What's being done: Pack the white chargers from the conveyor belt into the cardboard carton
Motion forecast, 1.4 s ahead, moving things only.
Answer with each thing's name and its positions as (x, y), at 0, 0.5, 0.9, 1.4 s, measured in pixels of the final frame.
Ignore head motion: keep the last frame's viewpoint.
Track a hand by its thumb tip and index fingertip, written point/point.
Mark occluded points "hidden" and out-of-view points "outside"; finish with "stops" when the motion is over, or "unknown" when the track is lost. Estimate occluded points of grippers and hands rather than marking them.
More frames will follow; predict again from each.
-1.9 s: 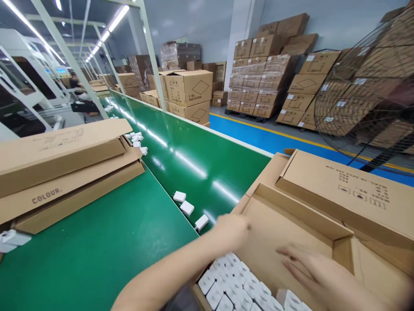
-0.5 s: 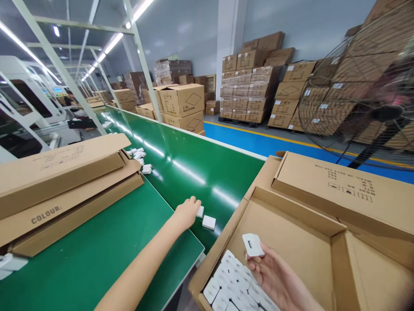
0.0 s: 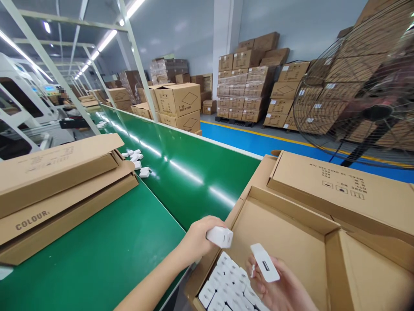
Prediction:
white USB charger: (265, 262) (267, 270) (272, 273) (274, 272)
pair of white USB chargers: (220, 237) (240, 276) (244, 283) (259, 265)
left hand: (216, 241)/(226, 233) (258, 296)/(248, 265) (257, 297)/(254, 271) (247, 269)/(252, 258)
right hand: (267, 257)/(257, 265) (269, 265)/(254, 268) (271, 261)/(253, 267) (269, 274)/(288, 293)

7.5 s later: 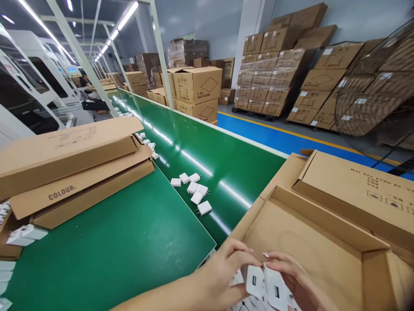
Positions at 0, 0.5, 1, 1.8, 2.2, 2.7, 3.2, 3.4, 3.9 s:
white USB charger: (254, 281) (252, 237) (253, 247) (255, 263) hidden hidden hidden hidden hidden
white USB charger: hidden (281, 264) (281, 268) (280, 276) (271, 243) (250, 246) hidden hidden hidden
handful of white chargers: (201, 202) (201, 202) (201, 202) (201, 202) (224, 226) (212, 218) (212, 208) (215, 209) (224, 210)
left hand: (246, 279)/(257, 261) (256, 257)/(259, 239) (257, 255)/(259, 250) (251, 273)/(262, 260) (225, 233)/(225, 227) (228, 237)/(224, 226) (216, 229)/(223, 226) (219, 232)/(223, 235) (221, 219)/(220, 210)

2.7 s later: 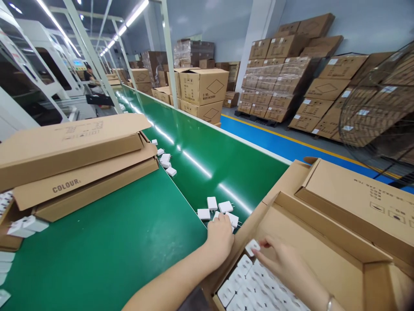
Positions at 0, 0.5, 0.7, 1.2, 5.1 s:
handful of white chargers: (218, 218) (218, 208) (220, 209) (230, 211) outside
white USB charger: hidden (232, 212) (231, 207) (239, 209) (337, 303)
left hand: (230, 238)/(227, 226) (219, 229)/(226, 227) (221, 232)/(225, 235) (224, 219)/(223, 210) outside/(323, 284)
right hand: (255, 247)/(259, 251) (247, 226)/(244, 226) (228, 223)/(229, 220) (240, 214)/(243, 211) outside/(312, 281)

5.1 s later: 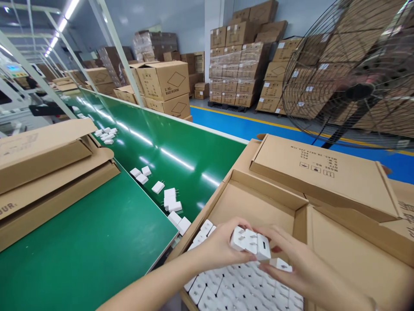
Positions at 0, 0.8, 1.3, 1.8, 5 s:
handful of white chargers: (245, 240) (249, 228) (253, 238) hidden hidden
white USB charger: (263, 248) (287, 245) (270, 247) hidden hidden
left hand: (262, 270)/(251, 237) (264, 241)/(255, 226) (262, 262)/(260, 237) (251, 235)/(253, 242) (218, 281)/(200, 222)
right hand: (264, 264)/(251, 238) (295, 244)/(275, 238) (263, 253)/(264, 245) (275, 236)/(269, 235) unknown

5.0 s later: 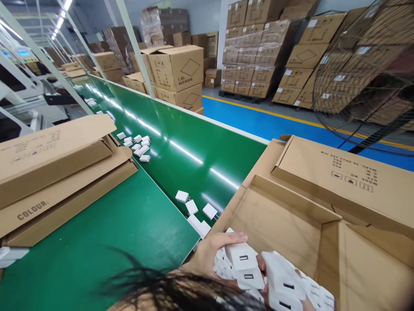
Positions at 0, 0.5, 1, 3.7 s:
pair of white USB chargers: (245, 264) (258, 233) hidden hidden
left hand: (255, 304)/(238, 244) (259, 244)/(256, 223) unknown

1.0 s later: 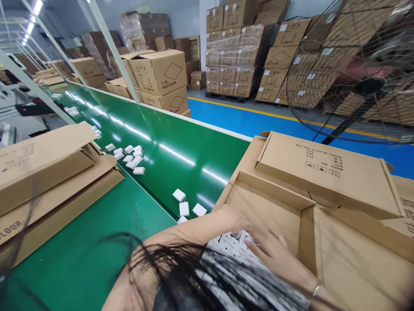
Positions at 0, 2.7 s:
right hand: (249, 244)/(244, 244) (225, 222)/(229, 225)

